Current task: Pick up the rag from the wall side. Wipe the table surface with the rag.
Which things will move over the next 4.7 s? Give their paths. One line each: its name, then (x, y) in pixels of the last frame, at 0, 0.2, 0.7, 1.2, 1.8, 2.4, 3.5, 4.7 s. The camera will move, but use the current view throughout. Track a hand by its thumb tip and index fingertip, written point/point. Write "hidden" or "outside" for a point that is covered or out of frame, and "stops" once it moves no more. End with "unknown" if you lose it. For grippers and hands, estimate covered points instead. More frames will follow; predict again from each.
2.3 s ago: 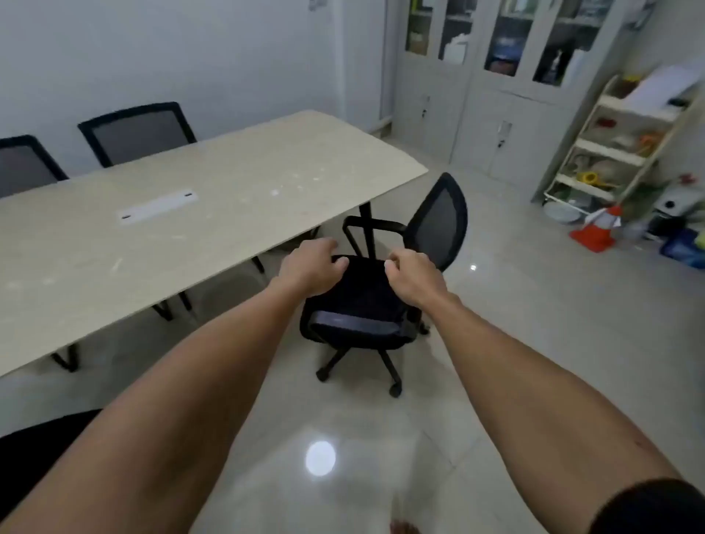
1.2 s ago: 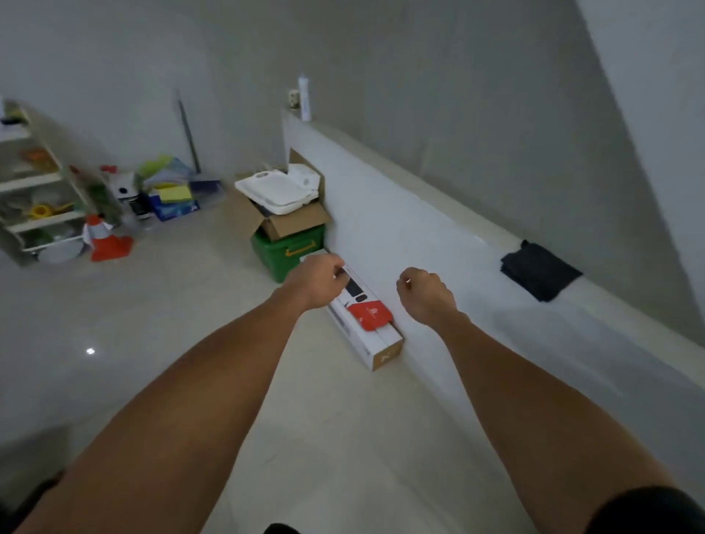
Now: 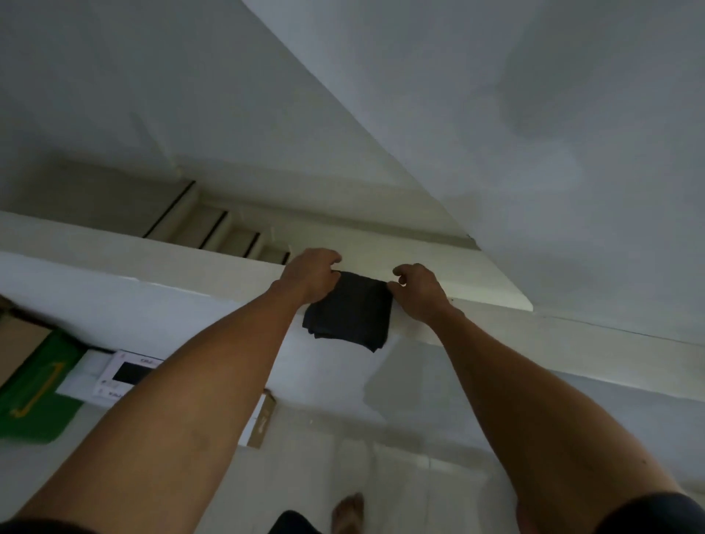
dark gray folded rag: (350, 310) (349, 309) (351, 305) (286, 387) outside hidden hidden hidden
left hand: (336, 274)/(335, 258) (332, 274)/(339, 258) (320, 276)/(328, 274) (220, 377)/(240, 355) outside unknown
right hand: (390, 283)/(396, 272) (388, 285)/(388, 285) (388, 281)/(387, 277) (325, 336)/(317, 346) outside unknown

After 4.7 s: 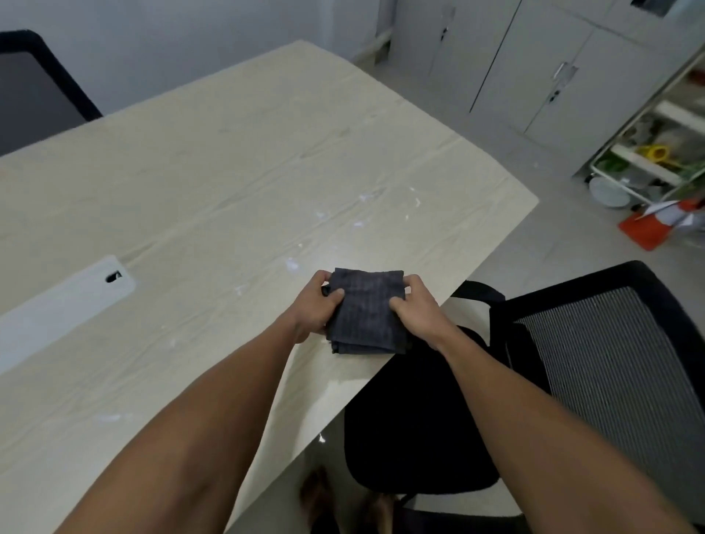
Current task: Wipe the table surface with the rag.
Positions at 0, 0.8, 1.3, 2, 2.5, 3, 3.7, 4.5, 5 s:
dark gray folded rag: (367, 310) (439, 255) (427, 232) (433, 183) (418, 199) (364, 217) (323, 220) (415, 188) (374, 233)
left hand: (340, 287)/(339, 285) (363, 294)/(348, 265) stops
right hand: (392, 300)/(393, 288) (411, 246)/(442, 236) (405, 235)/(413, 216) (411, 174)/(425, 163) (400, 205)/(397, 189) (350, 232)/(339, 214) (310, 235)/(297, 219) (396, 191)/(393, 176) (361, 248)/(351, 229)

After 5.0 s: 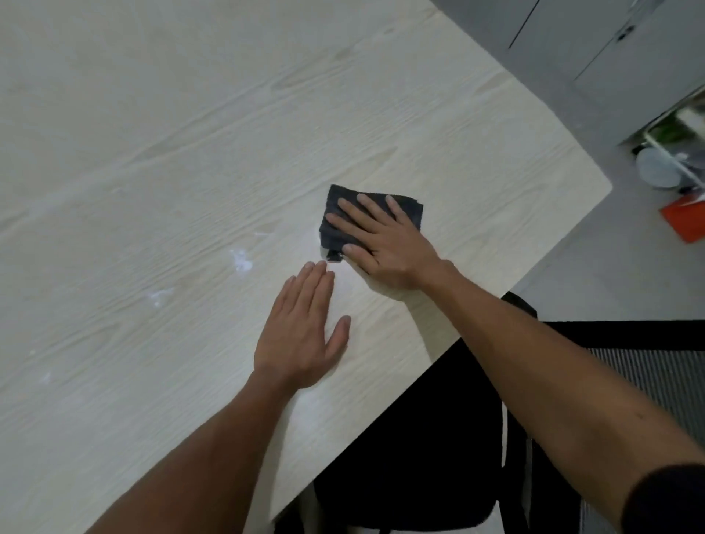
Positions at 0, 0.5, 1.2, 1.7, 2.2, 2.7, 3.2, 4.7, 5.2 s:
dark gray folded rag: (370, 221) (356, 247) (395, 239) (223, 250) (383, 274) (251, 284) (254, 292) (129, 329) (68, 364)
left hand: (343, 316)/(323, 272) (248, 362)/(200, 314) (243, 362)/(198, 314) (241, 360)/(195, 314) (242, 363)/(194, 314) (191, 425)/(128, 376) (175, 447)/(110, 404) (81, 521)/(18, 469) outside
right hand: (348, 244)/(336, 212) (320, 224)/(360, 212) (362, 230)/(382, 204) (193, 274)/(185, 238) (350, 252)/(390, 242) (227, 314)/(211, 278) (203, 281)/(248, 255) (105, 359)/(89, 321) (1, 373)/(51, 323)

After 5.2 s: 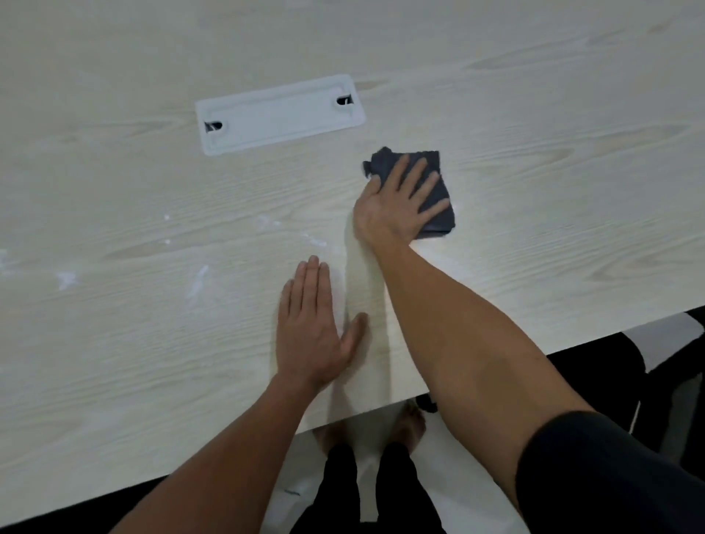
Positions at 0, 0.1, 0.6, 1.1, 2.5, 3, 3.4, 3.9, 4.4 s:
dark gray folded rag: (411, 193) (345, 183) (508, 231) (302, 209) (387, 155) (326, 204) (373, 211) (387, 248) (292, 317)
left hand: (358, 312)/(316, 267) (347, 314)/(297, 272) (347, 314)/(298, 272) (346, 313)/(297, 271) (297, 324)/(247, 290) (297, 324)/(248, 290) (291, 323)/(246, 289) (260, 385)/(224, 351) (237, 400)/(212, 356)
right hand: (379, 179)/(409, 160) (315, 190)/(323, 159) (477, 220)/(501, 199) (280, 233)/(270, 203) (347, 152)/(367, 128) (312, 232)/(287, 209) (335, 214)/(352, 183) (360, 281)/(349, 244) (250, 374)/(244, 331)

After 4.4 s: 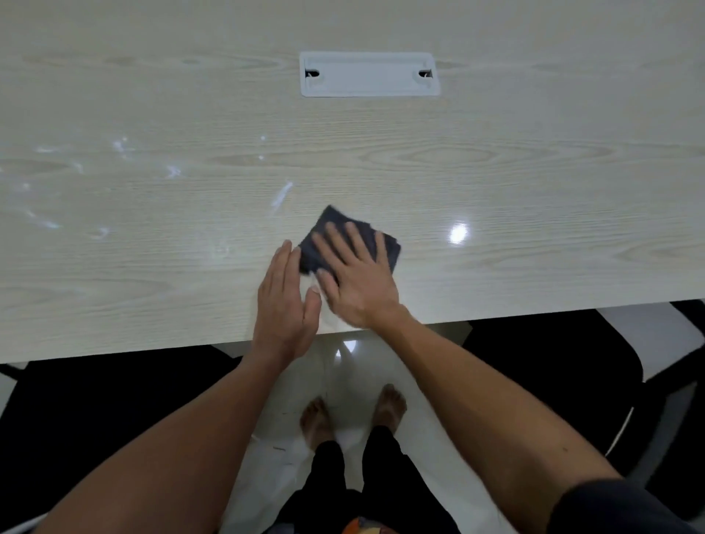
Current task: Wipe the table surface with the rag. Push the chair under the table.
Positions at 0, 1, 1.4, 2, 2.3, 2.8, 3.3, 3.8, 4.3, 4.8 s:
dark gray folded rag: (349, 248) (321, 293) (380, 322) (369, 276) (349, 272) stops
black mesh swivel chair: (584, 391) (584, 391) (584, 391) (584, 391) (584, 391) (584, 391) (584, 391) outside outside (676, 430)
left hand: (311, 286)/(293, 250) (269, 294)/(267, 282) (354, 265)/(372, 291) (336, 273)/(334, 252) (304, 271)/(292, 258) (468, 331)/(461, 315) (651, 507)/(633, 469) (626, 526)/(619, 480) (567, 497)/(577, 478) (507, 403)/(516, 389)
right hand: (322, 271)/(319, 238) (304, 327)/(287, 298) (381, 289)/(364, 317) (419, 281)/(403, 262) (428, 282)/(416, 273) (567, 388)/(549, 372) outside outside outside (660, 523)/(661, 521)

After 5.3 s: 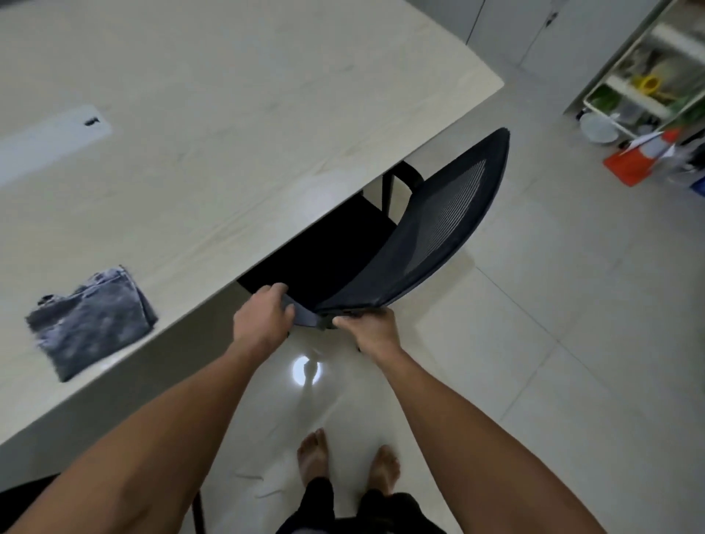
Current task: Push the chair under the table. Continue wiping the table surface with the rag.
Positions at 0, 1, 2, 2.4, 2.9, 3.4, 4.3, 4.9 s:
dark gray folded rag: (91, 322) (91, 322) (91, 322) (91, 322) (108, 321) (116, 324) (94, 266) (77, 225)
black mesh swivel chair: (380, 248) (360, 240) (366, 214) (366, 214) (366, 214) (366, 214) (366, 214) hidden
left hand: (290, 305)/(285, 290) (349, 233)/(345, 243) (197, 289)/(172, 284) (6, 349)/outside outside (28, 321)/(22, 325) (28, 302)/(24, 296) outside
right hand: (337, 323)/(345, 324) (428, 175)/(425, 165) (268, 208)/(255, 200) (107, 279)/(102, 260) (93, 283)/(86, 262) (95, 289)/(100, 279) (92, 267)/(104, 260) outside/(22, 205)

